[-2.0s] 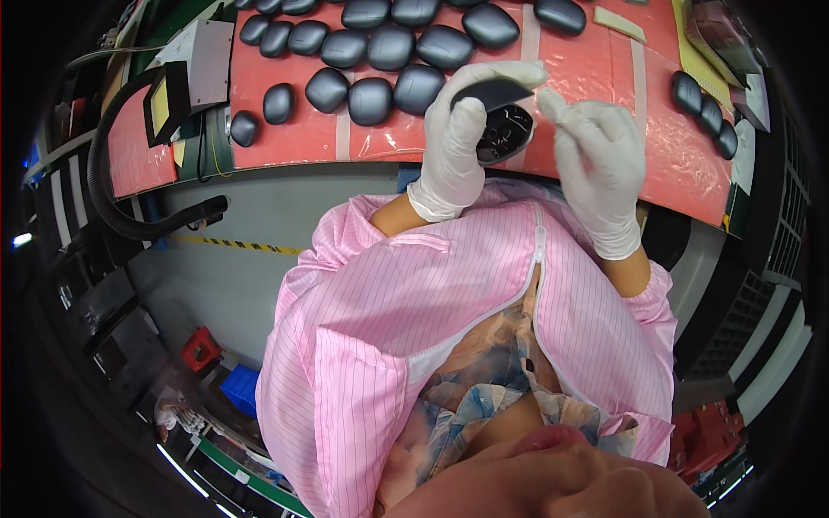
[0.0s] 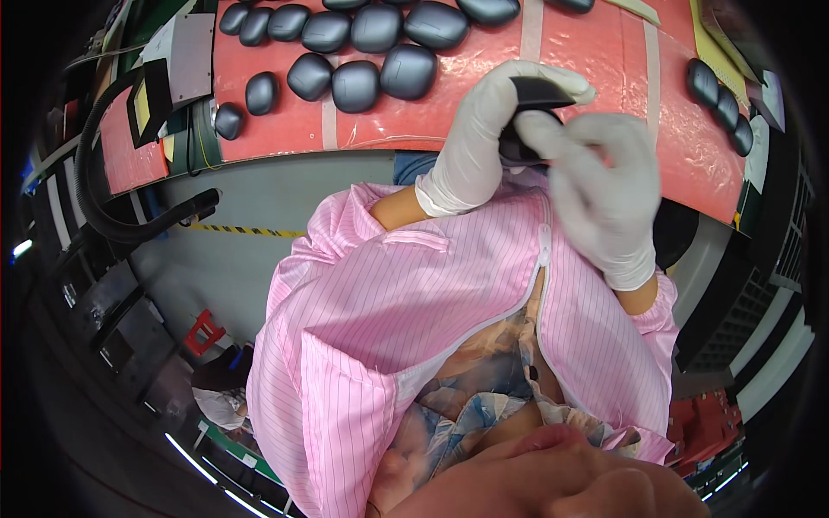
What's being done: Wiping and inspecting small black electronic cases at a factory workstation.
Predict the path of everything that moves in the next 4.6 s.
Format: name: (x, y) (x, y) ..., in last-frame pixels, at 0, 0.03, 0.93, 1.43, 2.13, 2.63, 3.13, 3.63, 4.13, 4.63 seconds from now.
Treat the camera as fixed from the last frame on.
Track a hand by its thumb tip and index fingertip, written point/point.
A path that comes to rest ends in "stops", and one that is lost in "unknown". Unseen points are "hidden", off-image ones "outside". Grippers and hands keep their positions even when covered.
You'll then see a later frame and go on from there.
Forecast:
dark gray earbud case: (528, 114) (533, 113) (494, 84) (508, 91) (507, 105) (518, 107) (528, 135) (516, 117) (527, 133) (511, 120)
white wiping cloth: (534, 127) (532, 132) (511, 126) (565, 82) (538, 102) (527, 131) (534, 102) (561, 133) (527, 105) (603, 46)
left hand: (485, 68)/(568, 85) (495, 77)/(565, 84) (413, 40)/(519, 37) (442, 42)/(535, 45) (416, 47)/(548, 58) (460, 47)/(557, 81) (485, 53)/(568, 105) (462, 51)/(547, 88) (489, 62)/(565, 113) (470, 59)/(550, 107)
right hand: (575, 150)/(557, 123) (566, 156)/(545, 128) (541, 138)/(511, 112) (553, 118)/(533, 86) (566, 127)/(545, 89) (569, 144)/(546, 113) (577, 114)/(551, 86) (565, 147)/(552, 126) (546, 119)/(525, 101) (606, 77)/(587, 51)

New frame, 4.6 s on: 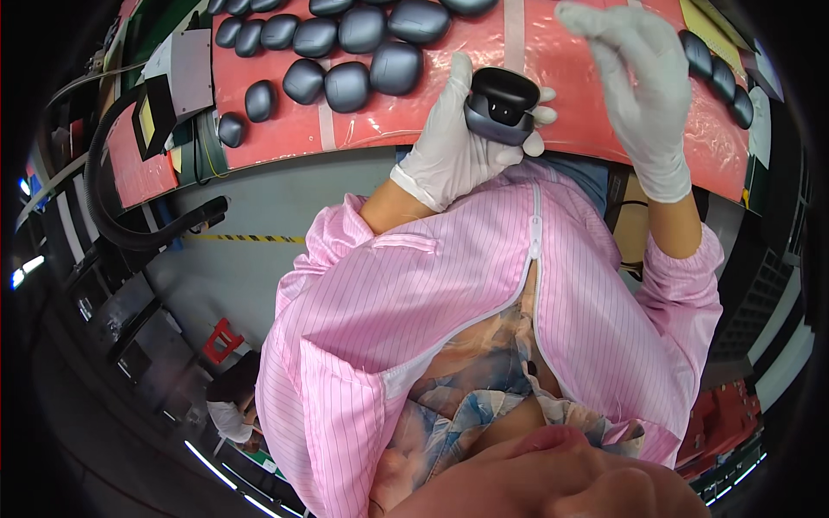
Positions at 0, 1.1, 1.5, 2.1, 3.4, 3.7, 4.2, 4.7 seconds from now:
dark gray earbud case: (501, 106) (519, 99) (529, 120) (534, 102) (729, 141) (739, 140) stops
dark gray earbud case: hidden hidden hidden hidden outside outside (591, 78) (594, 125)
white wiping cloth: (576, 18) (608, 77) (629, 77) (601, 77) stops
left hand: (455, 50)/(538, 90) (513, 83)/(558, 82) (492, 88)/(569, 94) (547, 138)/(534, 36) outside outside (590, 107)/(578, 72) (576, 151)/(573, 106)
right hand: (590, 52)/(565, 27) (610, 113)/(613, 64) (540, 157)/(543, 79) (612, 99)/(607, 74) (740, 141)/(749, 144) (750, 136)/(760, 133) (619, 88)/(613, 50) (642, 93)/(604, 82)

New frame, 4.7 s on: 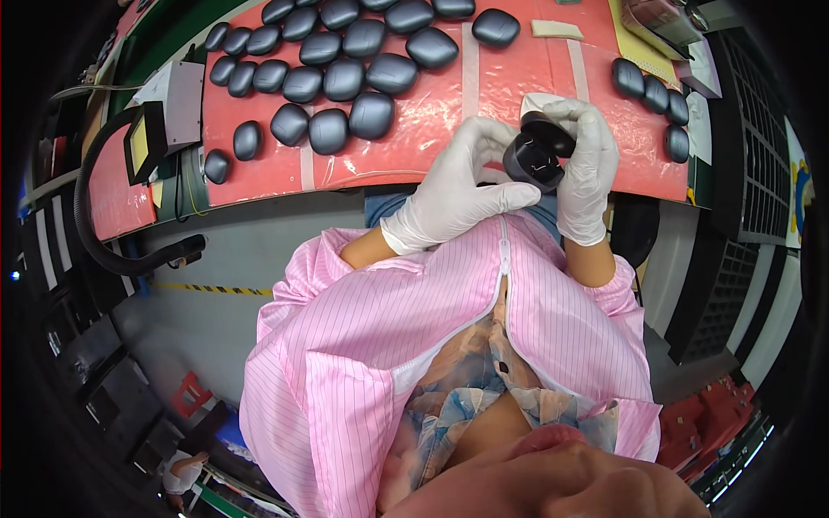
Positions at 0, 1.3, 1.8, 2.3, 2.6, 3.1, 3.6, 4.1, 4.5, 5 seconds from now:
dark gray earbud case: (538, 153) (290, 191) (391, 152) (406, 161) (415, 166) (412, 143) (425, 123) (424, 138) (430, 145) (432, 151)
white wiping cloth: (538, 105) (387, 134) (441, 143) (433, 173) (454, 169) (664, 27) (597, 9) (474, 126) (460, 132) (470, 145)
left hand: (523, 175)/(519, 141) (233, 182)/(305, 141) (334, 112)/(423, 111) (355, 118)/(439, 126) (373, 121)/(446, 136) (361, 103)/(451, 109) (374, 79)/(468, 92) (384, 93)/(462, 107) (380, 96)/(466, 110) (386, 109)/(461, 116)
right hand: (576, 120)/(545, 116) (405, 156)/(382, 144) (463, 152)/(438, 142) (456, 174)/(438, 174) (472, 171)/(456, 168) (662, 30)/(659, 13) (604, 31)/(594, 11) (492, 140)/(473, 127) (491, 150)/(452, 138) (483, 157)/(459, 144)

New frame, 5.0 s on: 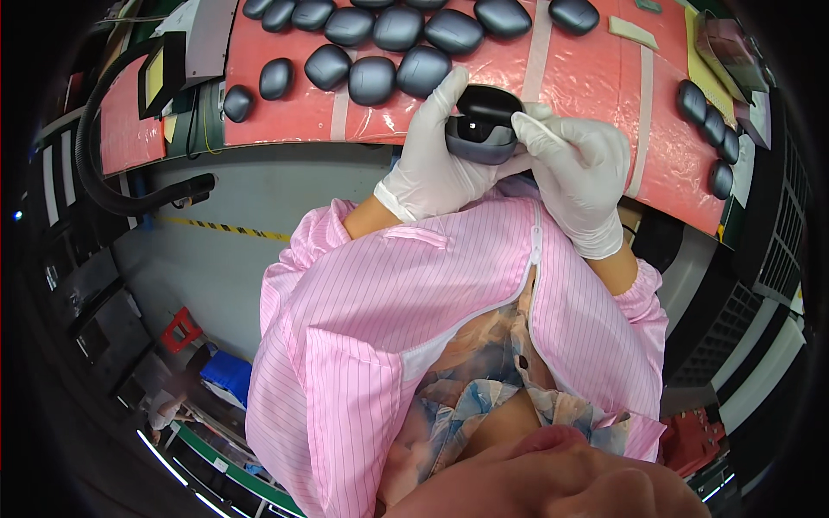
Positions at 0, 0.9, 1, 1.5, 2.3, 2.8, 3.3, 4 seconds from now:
white wiping cloth: (528, 128) (553, 112) (532, 116) (559, 125) (537, 139) (491, 135) (504, 138) (537, 143)
left hand: (442, 69)/(524, 95) (440, 98)/(518, 86) (437, 97)/(514, 73) (418, 92)/(509, 65) (416, 97)/(515, 66) (443, 96)/(513, 77) (437, 84)/(517, 82) (427, 84)/(519, 80)
right hand: (539, 143)/(520, 125) (552, 137)/(544, 108) (535, 142)/(532, 113) (560, 136)/(551, 112) (551, 153)/(534, 129) (500, 155)/(487, 134) (519, 151)/(507, 135) (545, 164)/(538, 144)

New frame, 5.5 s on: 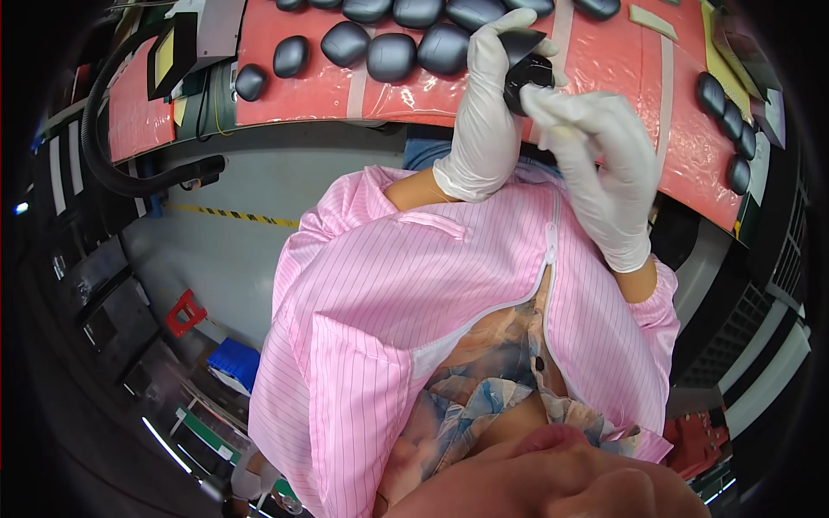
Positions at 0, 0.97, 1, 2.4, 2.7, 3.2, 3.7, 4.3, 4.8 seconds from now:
dark gray earbud case: (526, 71) (540, 83) (544, 83) (541, 85) (543, 98) (549, 84) (538, 90) (538, 82) (565, 106)
white wiping cloth: (540, 106) (571, 94) (558, 98) (623, 135) (602, 130) (634, 116) (608, 85) (619, 90) (633, 85)
left hand: (478, 34)/(530, 17) (471, 61)/(550, 37) (465, 49)/(551, 38) (451, 28)/(606, 88) (477, 35)/(609, 96) (492, 27)/(580, 73) (496, 39)/(557, 81) (487, 33)/(553, 77) (541, 87)/(587, 101)
right hand: (549, 124)/(536, 101) (556, 135)/(539, 108) (560, 129)/(544, 105) (615, 147)/(618, 130) (604, 134)/(600, 116) (631, 115)/(626, 98) (613, 98)/(604, 79) (627, 102)/(624, 80) (566, 159)/(575, 77)

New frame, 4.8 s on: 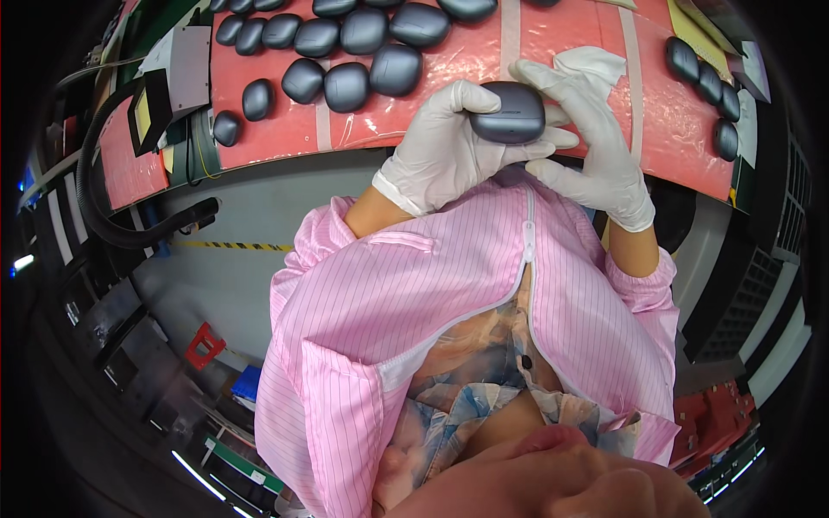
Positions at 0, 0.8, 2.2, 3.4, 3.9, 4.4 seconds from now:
dark gray earbud case: (508, 113) (494, 99) (517, 112) (715, 129) (724, 136) (724, 136)
dark gray earbud case: outside outside outside outside (581, 56) (561, 112)
white wiping cloth: (589, 69) (522, 103) (552, 100) (607, 89) stops
left hand: (491, 93)/(546, 95) (471, 59)/(532, 76) (526, 150)/(497, 25) (553, 19)/outside (570, 88)/(563, 41) (550, 146)/(548, 100)
right hand: (533, 160)/(527, 73) (539, 118)/(524, 103) (564, 120)/(546, 89) (708, 127)/(723, 110) (595, 70)/(596, 44) (579, 94)/(574, 81)

